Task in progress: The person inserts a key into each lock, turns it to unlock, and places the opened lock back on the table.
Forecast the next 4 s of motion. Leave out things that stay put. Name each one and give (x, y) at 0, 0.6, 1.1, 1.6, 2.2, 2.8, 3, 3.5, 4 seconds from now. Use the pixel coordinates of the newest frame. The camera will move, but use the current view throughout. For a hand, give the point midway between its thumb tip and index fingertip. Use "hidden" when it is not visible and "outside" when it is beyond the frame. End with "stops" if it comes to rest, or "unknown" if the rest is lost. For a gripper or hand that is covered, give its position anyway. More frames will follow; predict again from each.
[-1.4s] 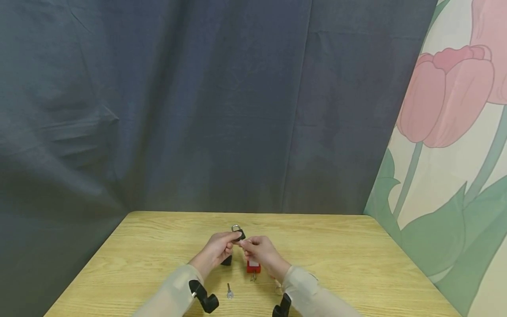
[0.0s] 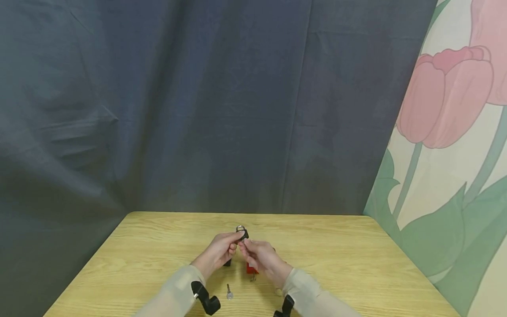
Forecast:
right hand: (246, 242) (247, 239) (255, 225) (247, 230) (248, 225) (253, 226) (260, 221) (295, 223) (301, 235)

